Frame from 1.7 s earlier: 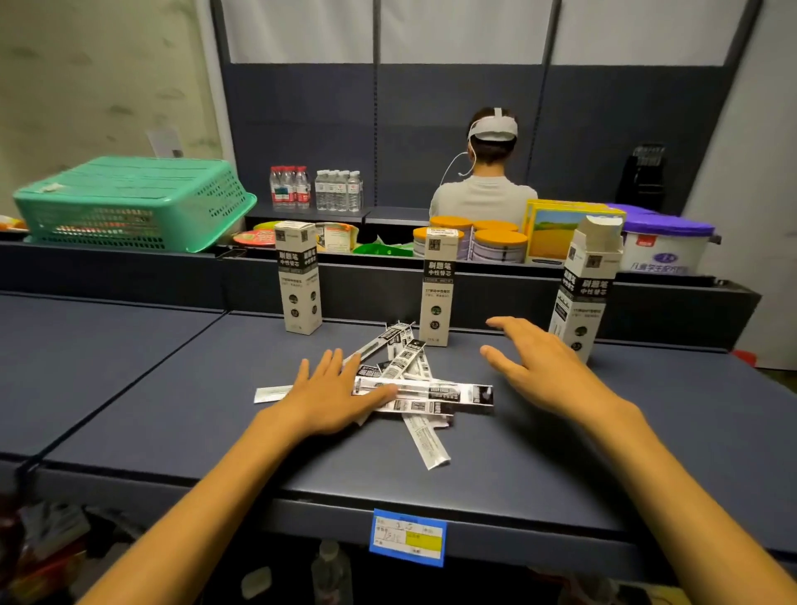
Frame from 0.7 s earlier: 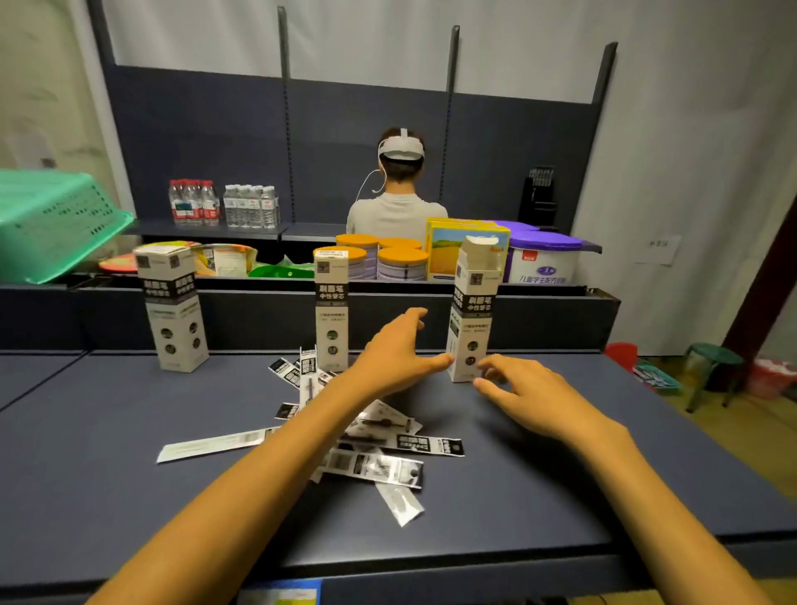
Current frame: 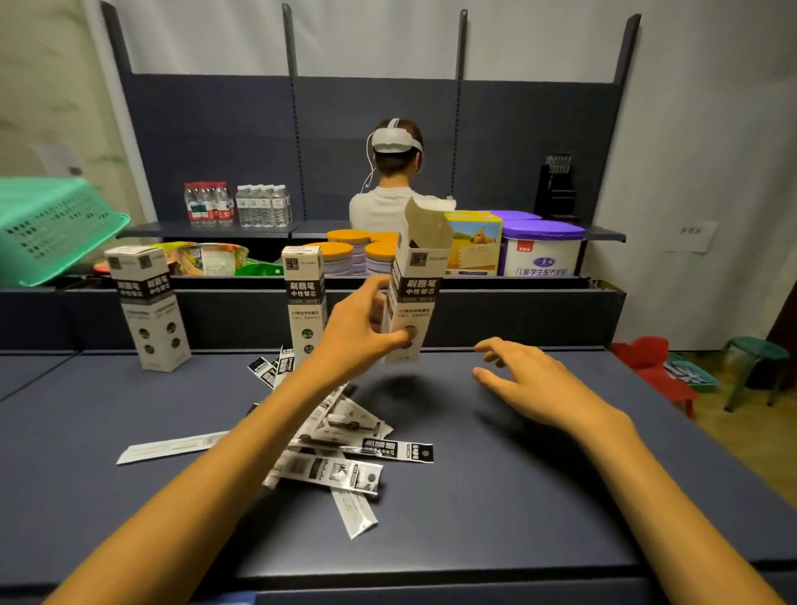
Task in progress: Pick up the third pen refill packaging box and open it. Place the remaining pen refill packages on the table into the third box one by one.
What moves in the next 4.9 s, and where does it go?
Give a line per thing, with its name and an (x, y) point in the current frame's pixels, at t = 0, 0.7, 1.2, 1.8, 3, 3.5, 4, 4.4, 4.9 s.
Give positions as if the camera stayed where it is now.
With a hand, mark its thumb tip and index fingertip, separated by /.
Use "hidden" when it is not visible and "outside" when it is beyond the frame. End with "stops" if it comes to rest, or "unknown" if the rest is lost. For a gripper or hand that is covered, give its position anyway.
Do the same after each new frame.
open black-and-white pen refill box: (415, 284) (230, 296) (228, 316) (226, 318) (231, 321) (227, 317) stops
pen refill packet: hidden (320, 419) (318, 433) (306, 331) (271, 294) hidden hidden hidden hidden
pen refill packet: (347, 496) (347, 496) (347, 496) (347, 496) (347, 496) (347, 496) (349, 467) (318, 375) (352, 402)
left hand: (415, 331)/(403, 282) (215, 347)/(204, 295) (218, 360)/(204, 306) (214, 360)/(200, 305) (223, 364)/(210, 308) (217, 362)/(204, 306) stops
right hand: (471, 368)/(472, 344) (333, 362)/(348, 334) (321, 394)/(351, 391) (317, 319)/(324, 314) (272, 298)/(264, 298) (282, 344)/(297, 345) (293, 429)/(322, 423) (309, 331)/(314, 341) (313, 358)/(320, 366)

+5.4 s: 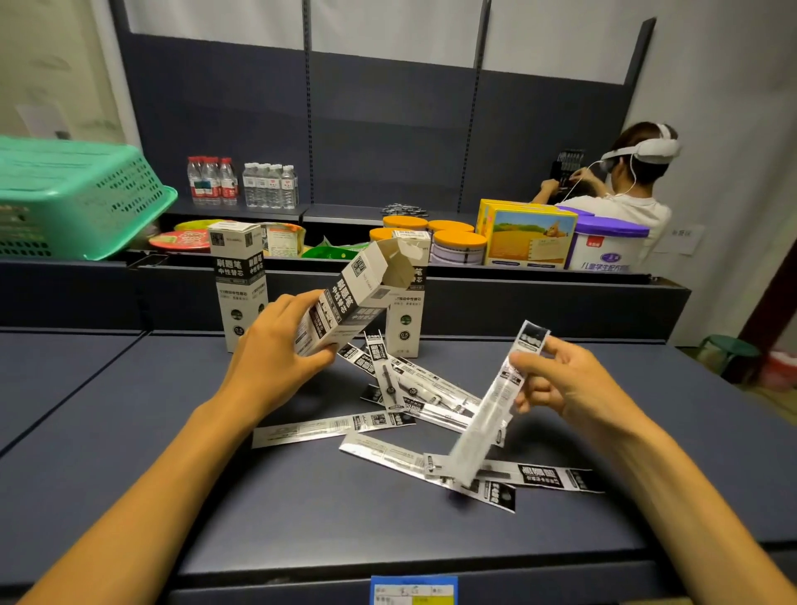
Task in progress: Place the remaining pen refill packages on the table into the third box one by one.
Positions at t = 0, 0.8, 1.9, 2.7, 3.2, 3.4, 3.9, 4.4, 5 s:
open black-and-white pen refill box: (352, 297) (355, 302) (345, 309) (345, 311) (355, 313) (351, 309) (355, 310) (346, 306) (347, 305)
pen refill packet: (496, 405) (497, 460) (435, 301) (436, 295) (419, 295) (423, 294) hidden hidden hidden
pen refill packet: (513, 473) (503, 472) (441, 280) (435, 284) (431, 287) (430, 289) hidden hidden hidden
pen refill packet: (384, 372) (384, 372) (384, 372) (384, 372) (384, 372) (384, 372) (384, 372) (384, 372) (445, 394)
right hand: (507, 363)/(509, 366) (538, 479)/(539, 464) (490, 310)/(483, 300) (486, 298)/(484, 288) (437, 309)/(427, 292) (436, 298)/(440, 273) (411, 308)/(394, 297) (420, 388)/(430, 382) (447, 405)/(451, 395)

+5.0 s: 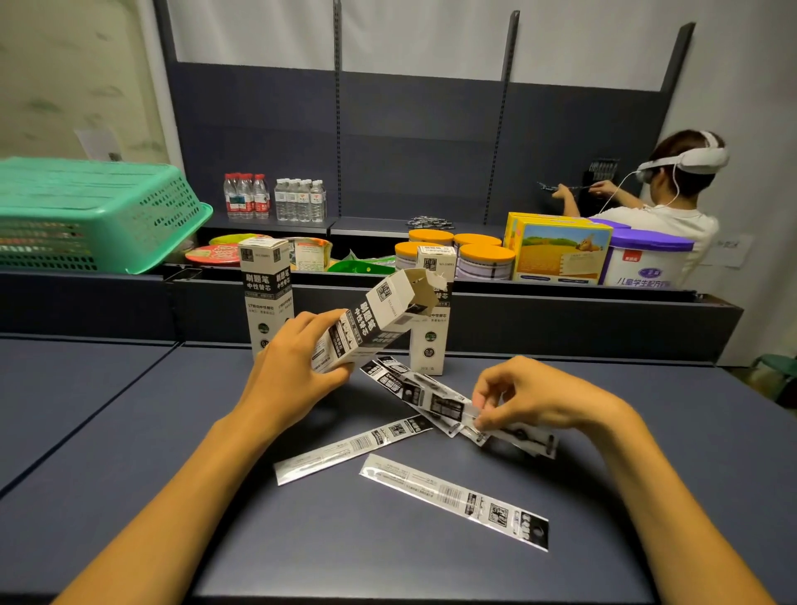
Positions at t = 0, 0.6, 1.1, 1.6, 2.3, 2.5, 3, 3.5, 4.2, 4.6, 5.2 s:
open black-and-white pen refill box: (371, 322) (375, 323) (379, 327) (377, 326) (361, 312) (352, 308) (350, 315) (345, 315) (361, 327) stops
pen refill packet: (471, 417) (511, 293) (487, 307) (445, 302) hidden hidden hidden hidden hidden hidden hidden
pair of pen refill packets: (425, 402) (425, 402) (425, 402) (425, 402) (425, 402) (416, 397) (423, 390) (449, 309) (435, 294) (433, 292) hidden
left hand: (351, 364)/(342, 308) (355, 366)/(347, 308) (360, 369)/(353, 310) (359, 368)/(352, 310) (346, 357)/(336, 301) (334, 354)/(324, 299) (331, 361)/(321, 304) (330, 363)/(318, 305) (340, 371)/(334, 313) stops
right hand: (473, 428)/(477, 418) (499, 304)/(498, 297) (450, 319)/(453, 304) (449, 312)/(445, 299) (421, 385)/(434, 377) (392, 380)/(424, 372) (413, 371)/(422, 377) (452, 304)/(447, 318) (413, 311)/(410, 326) (419, 302)/(419, 315) (411, 320)/(397, 333)

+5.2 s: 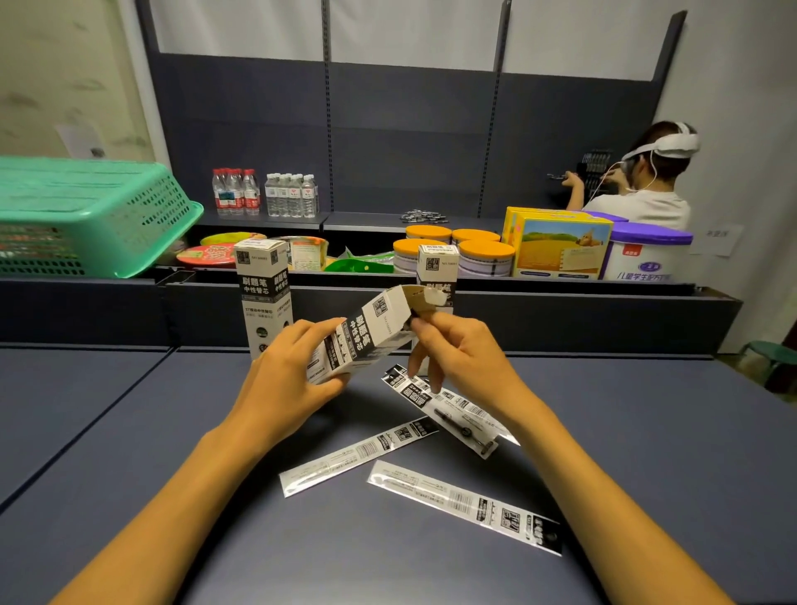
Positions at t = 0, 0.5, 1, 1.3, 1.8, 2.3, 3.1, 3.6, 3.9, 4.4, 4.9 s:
open black-and-white pen refill box: (365, 333) (351, 322) (353, 321) (353, 323) (354, 326) (358, 330) (366, 339) (362, 338) (371, 336) (370, 333) (357, 330)
pair of pen refill packets: (442, 413) (442, 413) (442, 410) (442, 398) (466, 312) (495, 278) (492, 283) (491, 279) (492, 289) (492, 287) (473, 286)
left hand: (346, 375)/(340, 315) (333, 368)/(322, 311) (336, 368)/(324, 309) (335, 369)/(324, 309) (334, 373)/(327, 312) (340, 376)/(334, 316) (342, 385)/(343, 319) (343, 384)/(345, 317) (344, 385)/(346, 318) (348, 385)/(344, 318) (346, 376)/(336, 315)
right hand: (417, 322)/(401, 336) (414, 383)/(433, 384) (414, 393)/(426, 390) (420, 374)/(421, 382) (473, 291)/(466, 286) (507, 259)/(509, 258) (501, 269)/(504, 265) (502, 269)/(512, 261) (509, 275)/(513, 275) (509, 273)/(517, 275) (482, 273)/(473, 278)

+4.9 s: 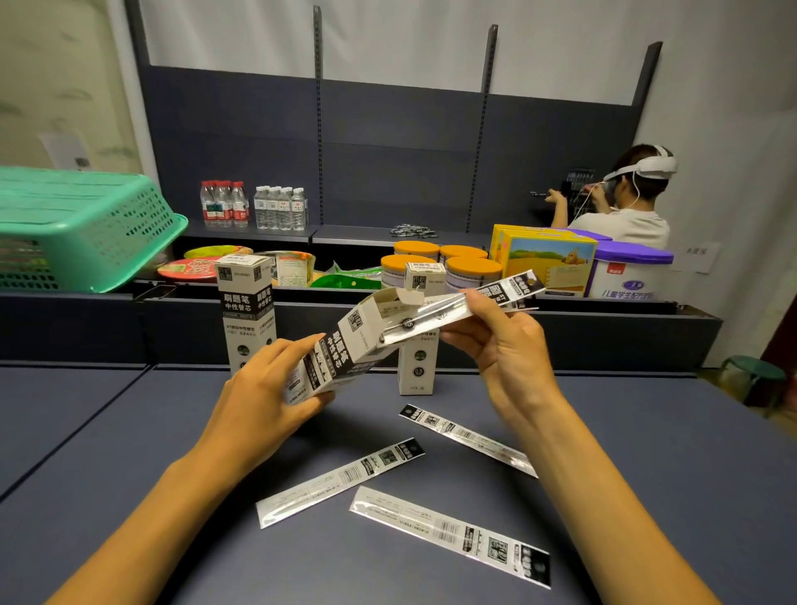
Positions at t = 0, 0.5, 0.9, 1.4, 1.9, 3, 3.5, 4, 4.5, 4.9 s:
pair of pen refill packets: (458, 308) (449, 312) (428, 327) (411, 338) hidden hidden hidden hidden hidden hidden
pen refill packet: (470, 439) (470, 439) (470, 439) (470, 439) (470, 439) (461, 446) (419, 457) (362, 482) (372, 489) (369, 486)
left hand: (329, 397)/(320, 334) (329, 400)/(321, 334) (328, 399)/(322, 334) (325, 400)/(321, 334) (324, 398)/(318, 333) (310, 391)/(299, 328) stops
right hand: (468, 293)/(458, 298) (429, 317)/(421, 325) (407, 335)/(412, 316) (397, 346)/(386, 370) (411, 334)/(386, 343) (443, 439)/(451, 436) (404, 436)/(394, 390) (392, 448)/(384, 437) (377, 463)/(362, 439) (385, 471)/(382, 457)

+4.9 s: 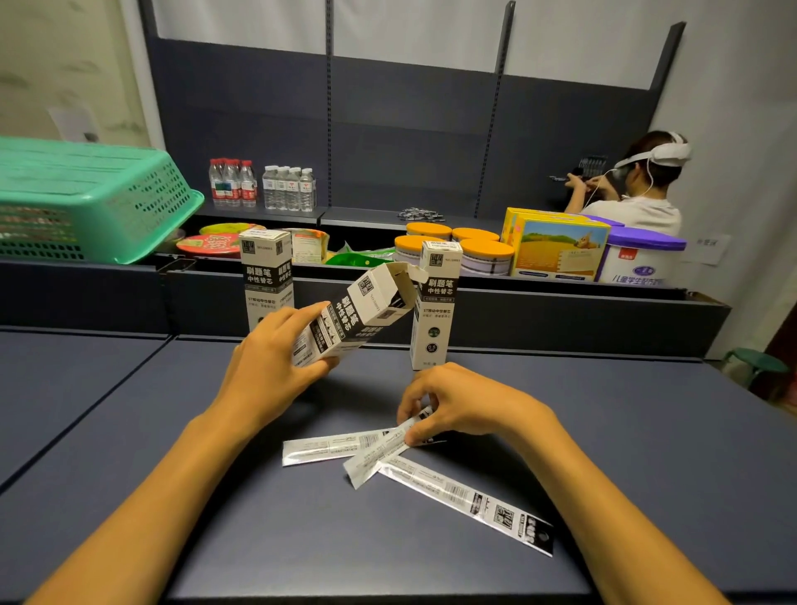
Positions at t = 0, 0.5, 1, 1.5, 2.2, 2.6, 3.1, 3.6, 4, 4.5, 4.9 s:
open black-and-white pen refill box: (354, 314) (352, 314) (353, 314) (351, 316) (361, 321) (360, 320) (363, 324) stops
pen refill packet: (389, 448) (389, 436) (418, 411) (490, 297) (455, 299) (434, 299) (436, 295) (440, 290) hidden hidden hidden
pen refill packet: (361, 444) (367, 432) (393, 410) (466, 300) (445, 310) (433, 315) (435, 320) (427, 315) (414, 311) (413, 313) hidden
left hand: (332, 360)/(322, 300) (329, 362)/(320, 299) (328, 361)/(321, 299) (327, 360)/(319, 300) (334, 365)/(330, 304) (331, 364)/(327, 303) (334, 366)/(330, 304) (337, 368)/(334, 305) stops
right hand: (401, 437)/(397, 424) (402, 428)/(394, 415) (434, 409)/(436, 402) (507, 311)/(504, 300) (423, 318)/(422, 290) (444, 311)/(453, 303) (453, 307)/(450, 305) (431, 314)/(433, 310) (418, 321)/(411, 302) (421, 322)/(417, 307) (411, 320)/(403, 294)

